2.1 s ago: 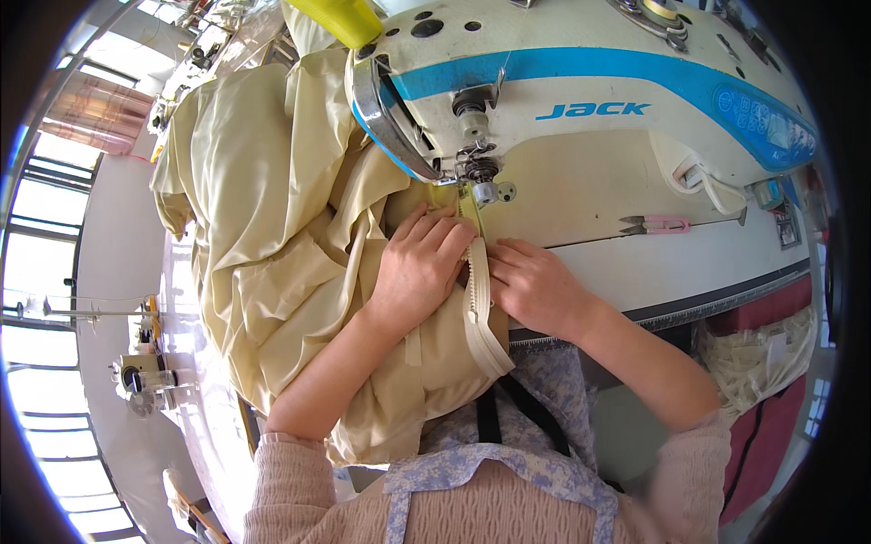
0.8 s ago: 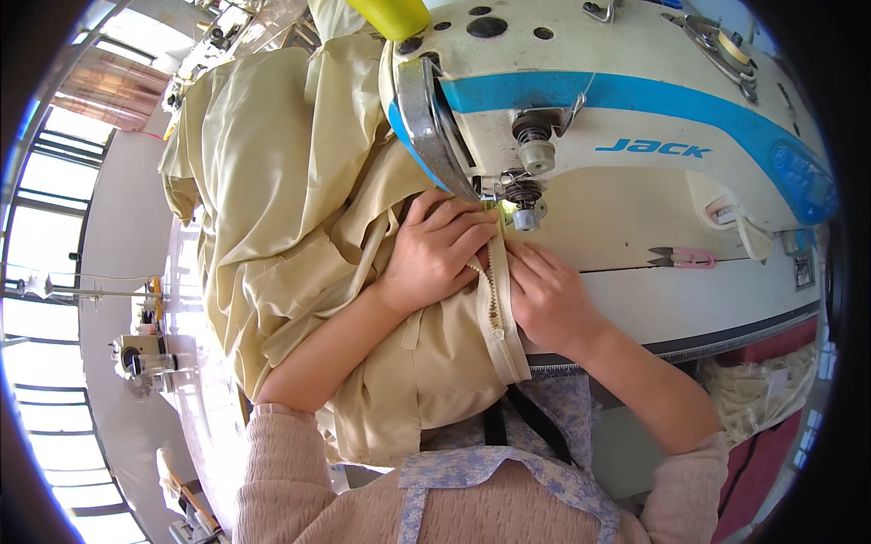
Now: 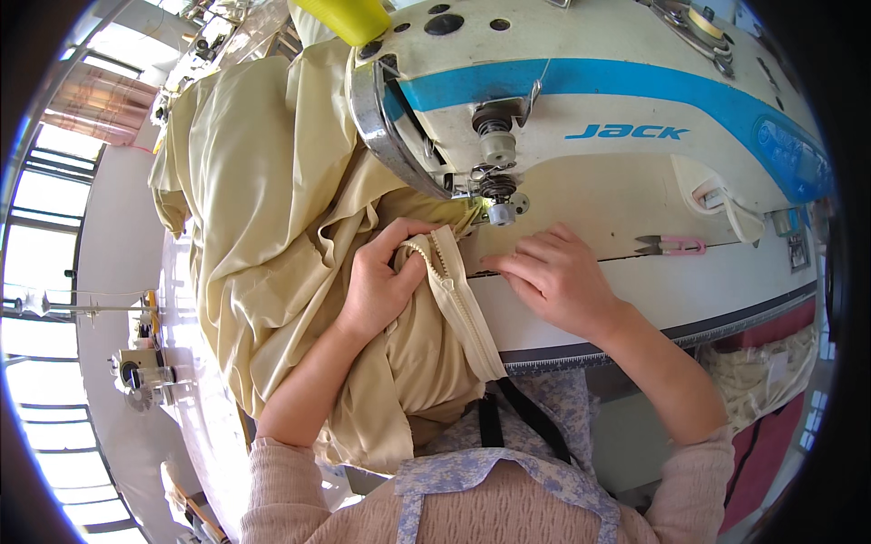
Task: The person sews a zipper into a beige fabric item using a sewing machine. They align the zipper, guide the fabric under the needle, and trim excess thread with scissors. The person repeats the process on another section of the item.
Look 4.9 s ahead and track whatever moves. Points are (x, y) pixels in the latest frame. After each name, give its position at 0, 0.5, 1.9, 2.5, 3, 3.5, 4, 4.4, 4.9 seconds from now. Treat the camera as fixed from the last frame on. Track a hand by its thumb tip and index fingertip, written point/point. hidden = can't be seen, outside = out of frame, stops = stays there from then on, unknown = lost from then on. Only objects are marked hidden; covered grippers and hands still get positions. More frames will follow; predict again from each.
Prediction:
long cream zipper: (457, 296) (473, 302) (468, 295) (480, 299) (490, 296) (460, 289) (482, 299) (465, 294) (479, 293)
left hand: (416, 254)/(430, 234) (453, 279)/(450, 257) (435, 232)/(447, 204) (441, 249)/(469, 221) (464, 259)/(478, 225) (435, 213)/(433, 208) (458, 261)/(477, 238) (451, 247)/(450, 225) (457, 246)/(471, 226)
right hand: (508, 275)/(495, 265) (497, 260)/(493, 236) (495, 274)/(488, 256) (497, 280)/(487, 254) (503, 280)/(498, 263) (493, 301)/(484, 281) (495, 307)/(489, 282) (492, 297)/(478, 272) (490, 297)/(479, 263)

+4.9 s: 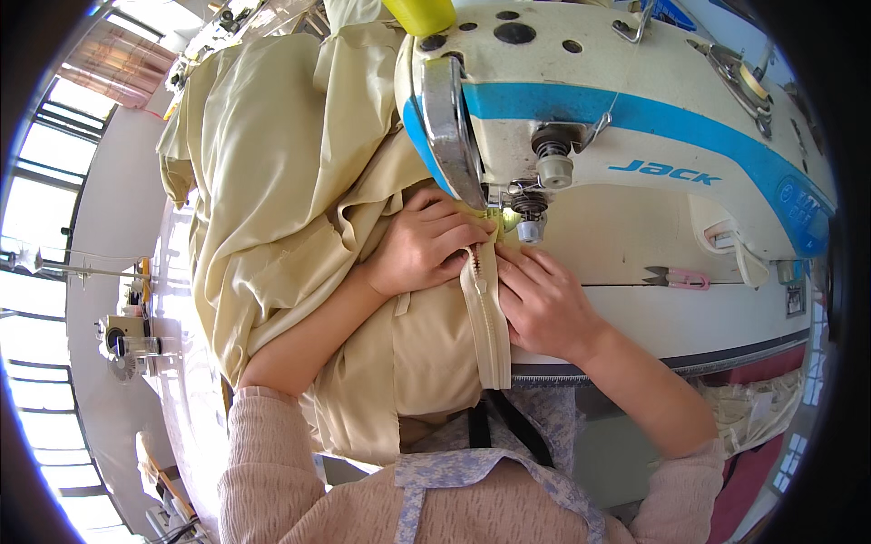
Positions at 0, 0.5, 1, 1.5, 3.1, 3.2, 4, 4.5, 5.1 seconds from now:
beige fabric cover: (320, 231) (308, 250) (311, 253) (322, 246) (353, 213) (358, 211) (329, 218) (319, 235) (313, 236)
long cream zipper: (486, 302) (483, 335) (467, 318) (491, 310) (517, 263) (518, 263) (504, 277) (526, 274) (520, 276)
left hand: (469, 252)/(486, 234) (450, 326)/(487, 287) (459, 262)/(463, 238) (485, 283)/(491, 265) (463, 163)/(458, 151) (463, 167)/(458, 154) (450, 171)/(448, 152) (492, 259)/(482, 235) (495, 246)/(486, 228)
right hand: (496, 307)/(490, 272) (477, 409)/(440, 395) (496, 329)/(491, 314) (503, 352)/(496, 335) (503, 130)/(523, 127) (512, 133)/(530, 129) (578, 126)/(557, 118) (519, 262)/(520, 240) (515, 261)/(514, 238)

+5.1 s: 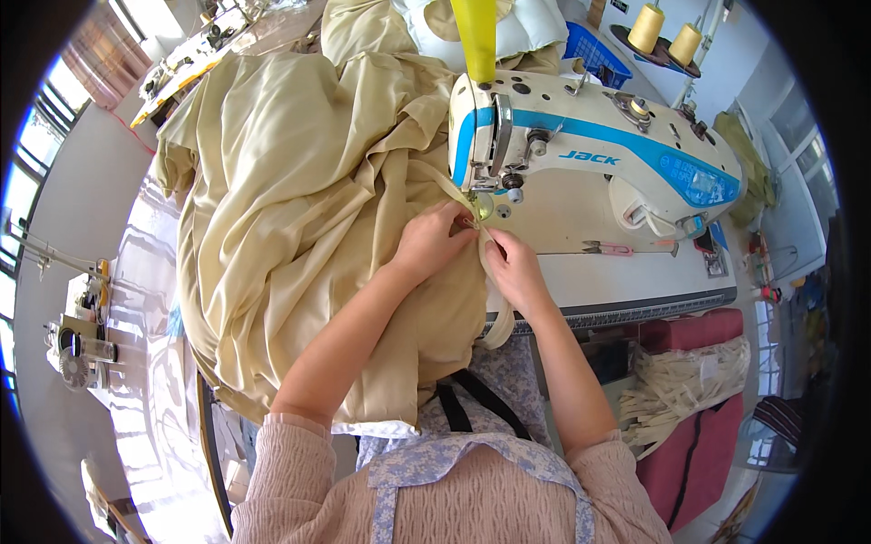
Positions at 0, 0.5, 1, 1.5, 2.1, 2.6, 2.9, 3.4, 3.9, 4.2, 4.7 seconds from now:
beige fabric cover: (320, 224) (321, 222) (324, 219) (322, 223) (325, 257) (326, 238) (328, 253) (337, 245) (348, 237) stops
long cream zipper: (490, 258) (473, 259) (471, 253) (473, 323) (483, 318) (474, 309) (477, 321) (451, 287) (462, 288) (437, 307) (428, 280)
left hand: (470, 236)/(462, 224) (456, 237)/(451, 233) (446, 181)/(444, 172) (337, 247)/(314, 249) (338, 157)/(319, 143) (361, 286)/(357, 252) (461, 301)/(489, 266) (433, 248)/(456, 222) (449, 257)/(468, 236) (440, 268)/(447, 253) (430, 233)/(440, 212)
right hand: (487, 244)/(484, 231) (468, 290)/(471, 247) (471, 290)/(472, 247) (471, 379)/(447, 386) (419, 398)/(409, 376) (481, 367)/(462, 372) (471, 413)/(455, 407) (465, 328)/(457, 309) (464, 346)/(457, 336) (470, 339)/(463, 326) (462, 337)/(459, 331)

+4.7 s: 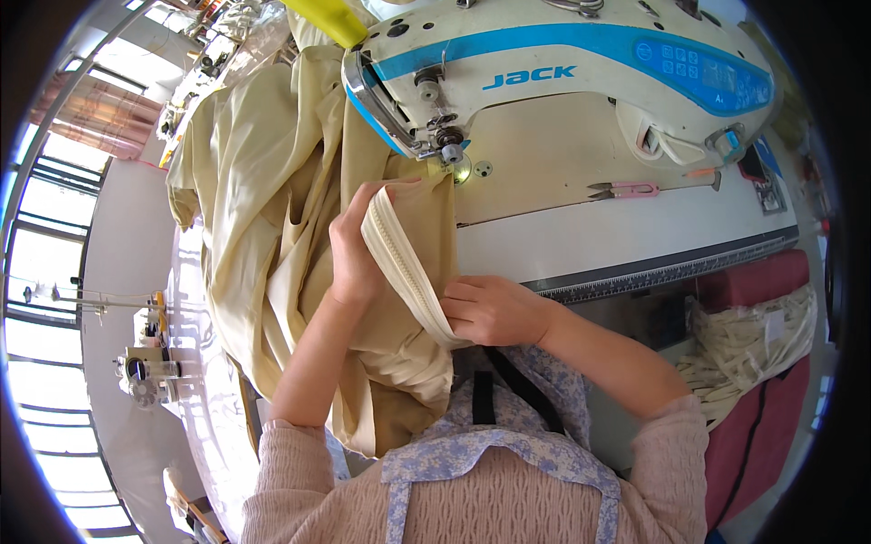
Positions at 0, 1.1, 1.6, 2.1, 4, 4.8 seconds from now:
beige fabric cover: (310, 245) (317, 232) (310, 221) (310, 232) (308, 248) (303, 250)
long cream zipper: (401, 265) (465, 260) (453, 249) (429, 284) (451, 303) (431, 284)
left hand: (394, 215)/(399, 190) (456, 253)/(454, 248) (448, 212)/(451, 195) (426, 226)/(432, 208) (293, 218)/(290, 188) (417, 253)/(426, 218)
right hand: (457, 319)/(451, 313) (477, 328)/(452, 319) (457, 299)/(438, 282) (469, 349)/(455, 341) (428, 406)/(429, 393) (483, 334)/(458, 313)

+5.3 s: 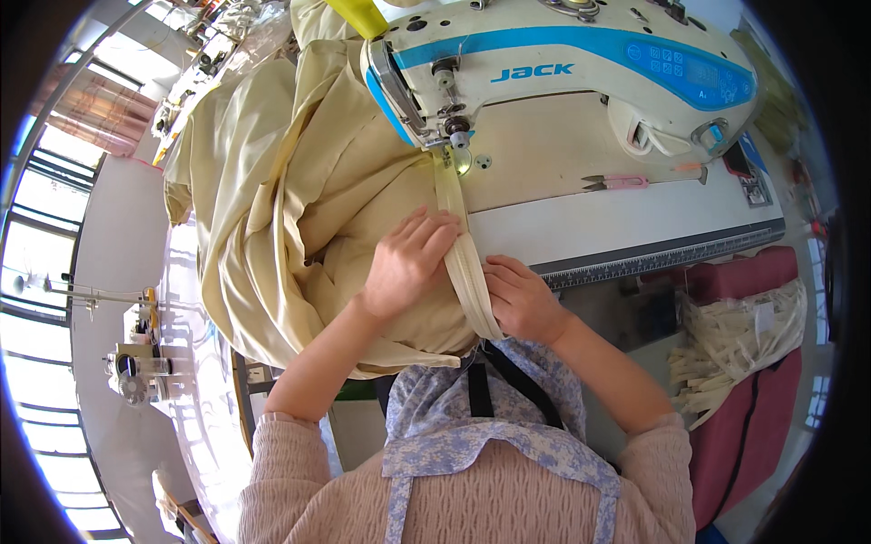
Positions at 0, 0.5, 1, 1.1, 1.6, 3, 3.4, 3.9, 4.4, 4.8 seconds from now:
beige fabric cover: (313, 211) (318, 207) (314, 211) (314, 214) (319, 215) (320, 221) (323, 225) (319, 227) (322, 218) (311, 221)
long cream zipper: (463, 265) (450, 259) (466, 257) (465, 252) (465, 246) (465, 262) (469, 247) (460, 237) (460, 237) (477, 245)
left hand: (442, 243)/(451, 221) (447, 237)/(451, 214) (455, 246)/(463, 229) (455, 247)/(460, 233) (448, 206)/(451, 197) (460, 237)/(458, 224) (449, 207)/(451, 195) (373, 212)/(356, 190) (333, 208)/(327, 180) (446, 265)/(462, 231)
right hand: (485, 304)/(473, 288) (484, 310)/(474, 300) (488, 321)/(486, 313) (487, 320)/(484, 313) (467, 268)/(459, 254) (484, 342)/(459, 330) (480, 305)/(457, 287) (466, 371)/(474, 356) (441, 396)/(436, 390) (508, 313)/(504, 325)

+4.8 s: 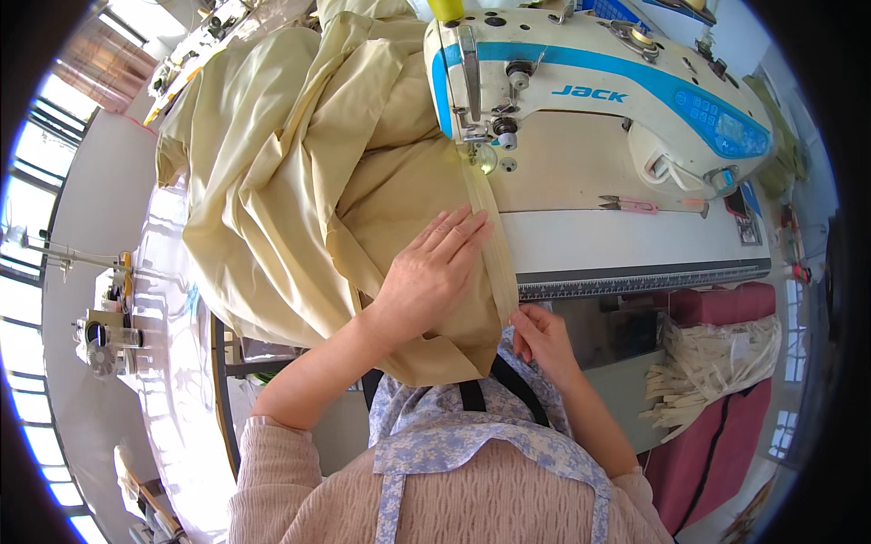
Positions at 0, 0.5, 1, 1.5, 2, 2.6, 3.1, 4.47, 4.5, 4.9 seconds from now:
beige fabric cover: (327, 197) (330, 192) (340, 186) (347, 180) (331, 199) (335, 203) (338, 200) (340, 173) stops
long cream zipper: (495, 245) (467, 236) (478, 251) (477, 241) (474, 229) (477, 207) (478, 207) (467, 197) (466, 197) (476, 196)
left hand: (461, 261)/(483, 230) (446, 240)/(464, 195) (458, 240)/(468, 226) (468, 246)/(473, 230) (465, 226)/(471, 210) (469, 253)/(480, 232) (471, 273)/(484, 247) (459, 237)/(468, 208) (454, 234)/(462, 205) (471, 232)/(478, 211)
right hand: (511, 315)/(505, 326) (507, 297)/(486, 270) (483, 308)/(475, 297) (487, 315)/(491, 311) (486, 297)/(485, 291) (489, 330)/(480, 322) (500, 320)/(488, 306) (499, 290)/(498, 262) (499, 300)/(494, 271) (498, 301)/(486, 287)

